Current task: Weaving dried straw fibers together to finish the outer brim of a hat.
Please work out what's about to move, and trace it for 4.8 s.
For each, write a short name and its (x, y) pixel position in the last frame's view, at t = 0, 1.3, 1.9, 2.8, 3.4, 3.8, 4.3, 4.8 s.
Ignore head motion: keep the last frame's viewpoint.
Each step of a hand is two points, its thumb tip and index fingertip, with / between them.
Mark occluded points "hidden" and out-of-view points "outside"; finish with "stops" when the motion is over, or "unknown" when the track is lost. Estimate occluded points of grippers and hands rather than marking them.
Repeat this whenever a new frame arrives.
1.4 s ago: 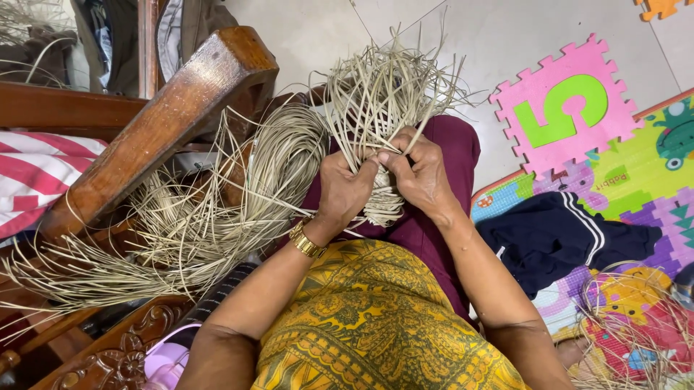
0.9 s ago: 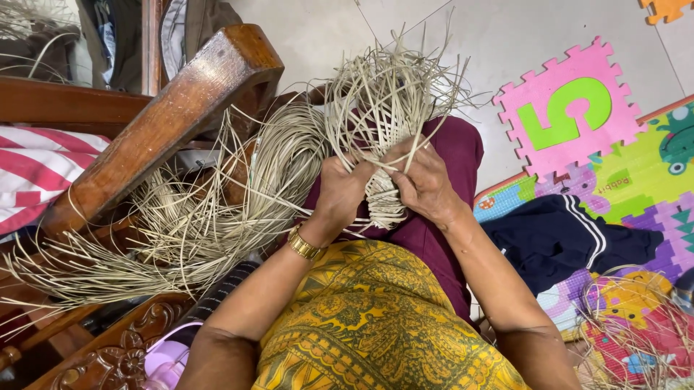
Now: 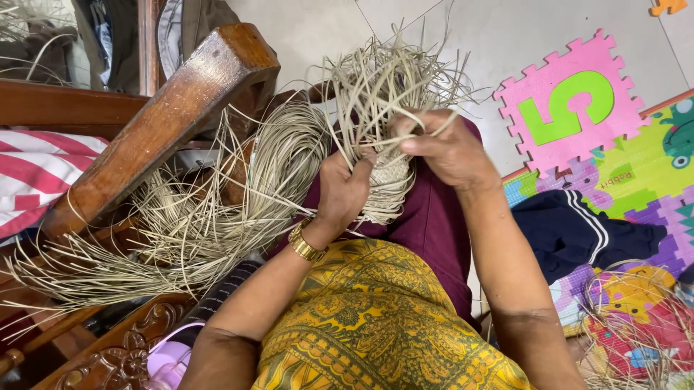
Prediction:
partly woven straw hat: (387, 152) (383, 157) (384, 149) (369, 144) stops
left hand: (367, 159)/(380, 161) (303, 132)/(309, 134) (364, 177)/(374, 181) (342, 180)/(355, 180) (351, 175)/(360, 178) (347, 175)/(355, 170) (346, 178)/(353, 173) (355, 173)/(364, 172)
right hand: (401, 142)/(397, 142) (386, 169)/(388, 166) (388, 173)/(392, 161) (353, 170)/(344, 164) (352, 174)/(351, 171) (354, 169)/(349, 167) (362, 165)/(349, 158) (342, 166)/(354, 169)

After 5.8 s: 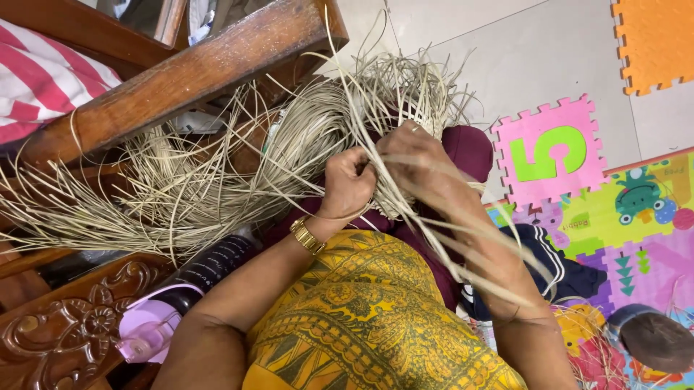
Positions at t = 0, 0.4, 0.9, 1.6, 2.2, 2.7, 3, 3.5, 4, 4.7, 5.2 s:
partly woven straw hat: (406, 135) (406, 137) (410, 138) (408, 138) (415, 134) (413, 145) (414, 144) (416, 137) (417, 146) (421, 147) (416, 142)
left hand: (370, 165)/(381, 162) (376, 163)/(386, 169) (374, 166)/(383, 152) (371, 164)/(381, 158) (396, 159)/(387, 164) (387, 152)/(372, 174) (394, 147)/(382, 172) (387, 154)/(390, 164) (272, 58)/(273, 51) (381, 162)/(367, 160) (375, 165)/(380, 167)
right hand: (381, 156)/(382, 161) (395, 168)/(392, 176) (402, 155)/(393, 152) (397, 167)/(387, 169) (365, 205)/(377, 166) (677, 174)/(667, 119) (516, 123)/(603, 93) (385, 175)/(394, 158) (401, 186)/(405, 187) (407, 184)/(409, 184) (400, 177)/(401, 176)

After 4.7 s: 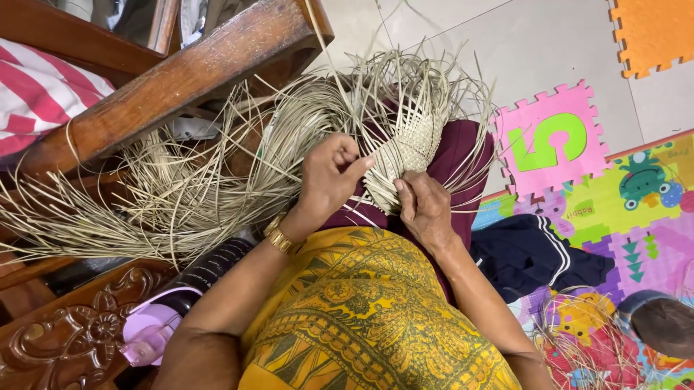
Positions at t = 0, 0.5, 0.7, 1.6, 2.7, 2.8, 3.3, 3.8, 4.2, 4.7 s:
partly woven straw hat: (409, 141) (403, 136) (402, 128) (400, 141) (411, 149) (411, 148) (415, 141) (416, 155) (407, 156) (412, 151)
left hand: (371, 159)/(357, 158) (365, 162)/(370, 164) (363, 168)/(371, 167) (362, 162)/(370, 172) (406, 171)/(374, 192) (397, 171)/(370, 193) (397, 171)/(390, 190) (355, 159)/(358, 156) (391, 265)/(387, 256) (364, 196)/(373, 180)
right hand: (398, 179)/(401, 179) (390, 173)/(391, 172) (371, 161)/(369, 163) (405, 213)/(400, 216) (385, 210)/(404, 202) (387, 217)/(406, 209) (402, 165)/(405, 166) (272, 216)/(271, 219) (199, 292)/(196, 298) (375, 199)/(365, 193)

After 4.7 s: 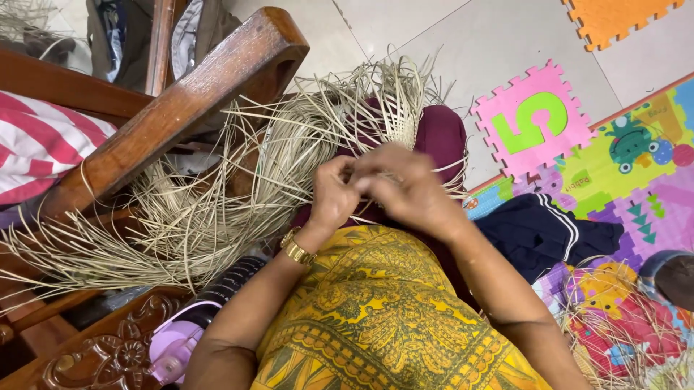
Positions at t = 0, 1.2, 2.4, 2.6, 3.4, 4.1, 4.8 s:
partly woven straw hat: (397, 132) (385, 142) (387, 136) (390, 136) (389, 136) (384, 125) (390, 130)
left hand: (359, 182)/(368, 169) (340, 157)/(346, 157) (366, 147)/(372, 148) (380, 155)/(384, 157) (375, 164)/(380, 166) (376, 162)/(383, 162) (373, 161)/(378, 158)
right hand: (365, 179)/(356, 176) (356, 223)/(360, 206) (375, 199)/(398, 157) (383, 206)/(404, 163) (451, 103)/(443, 100) (388, 163)/(384, 167) (390, 164)/(383, 149)

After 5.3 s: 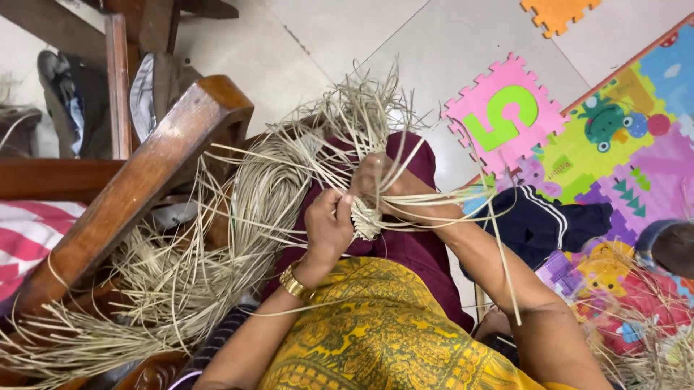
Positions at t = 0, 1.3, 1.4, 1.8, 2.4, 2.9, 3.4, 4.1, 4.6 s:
left hand: (346, 197)/(350, 204) (352, 191)/(358, 189) (350, 187)/(359, 189) (350, 190)/(356, 192) (349, 188)/(361, 185) (351, 191)/(361, 186) (353, 197)/(366, 190) (351, 189)/(361, 202) (354, 192)/(354, 208)
right hand: (355, 205)/(352, 196) (375, 170)/(382, 173) (363, 199)/(360, 201) (350, 195)/(350, 184) (365, 195)/(360, 196) (365, 189)/(360, 188) (367, 192)/(362, 194) (376, 190)/(368, 191) (365, 167)/(387, 182)

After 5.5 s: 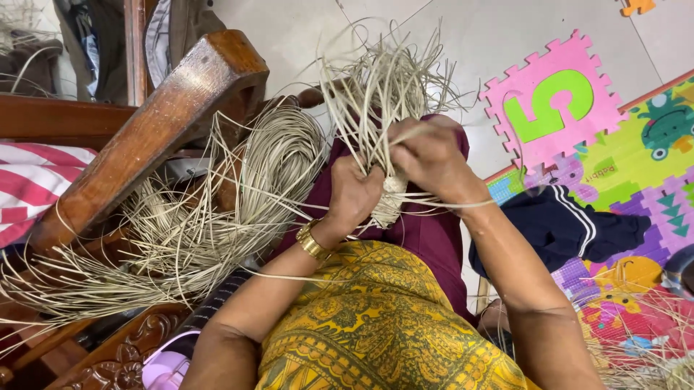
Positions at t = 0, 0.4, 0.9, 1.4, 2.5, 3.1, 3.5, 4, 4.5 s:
partly woven straw hat: (391, 149) (394, 147) (398, 156) (405, 145) (386, 151) (387, 153) (385, 145) (388, 150) (393, 154)
left hand: (374, 172)/(376, 186) (371, 170)/(380, 183) (399, 169)/(397, 183) (390, 153)/(394, 165) (362, 170)/(367, 170) (373, 179)/(369, 176) (369, 183)/(373, 180) (365, 174)/(373, 178) (372, 163)/(369, 185)
right hand: (389, 147)/(384, 147) (417, 171)/(415, 161) (460, 217)/(462, 221) (437, 156)/(491, 124) (387, 189)/(385, 184) (397, 189)/(395, 188) (364, 179)/(362, 172) (387, 187)/(392, 185) (468, 158)/(486, 136)

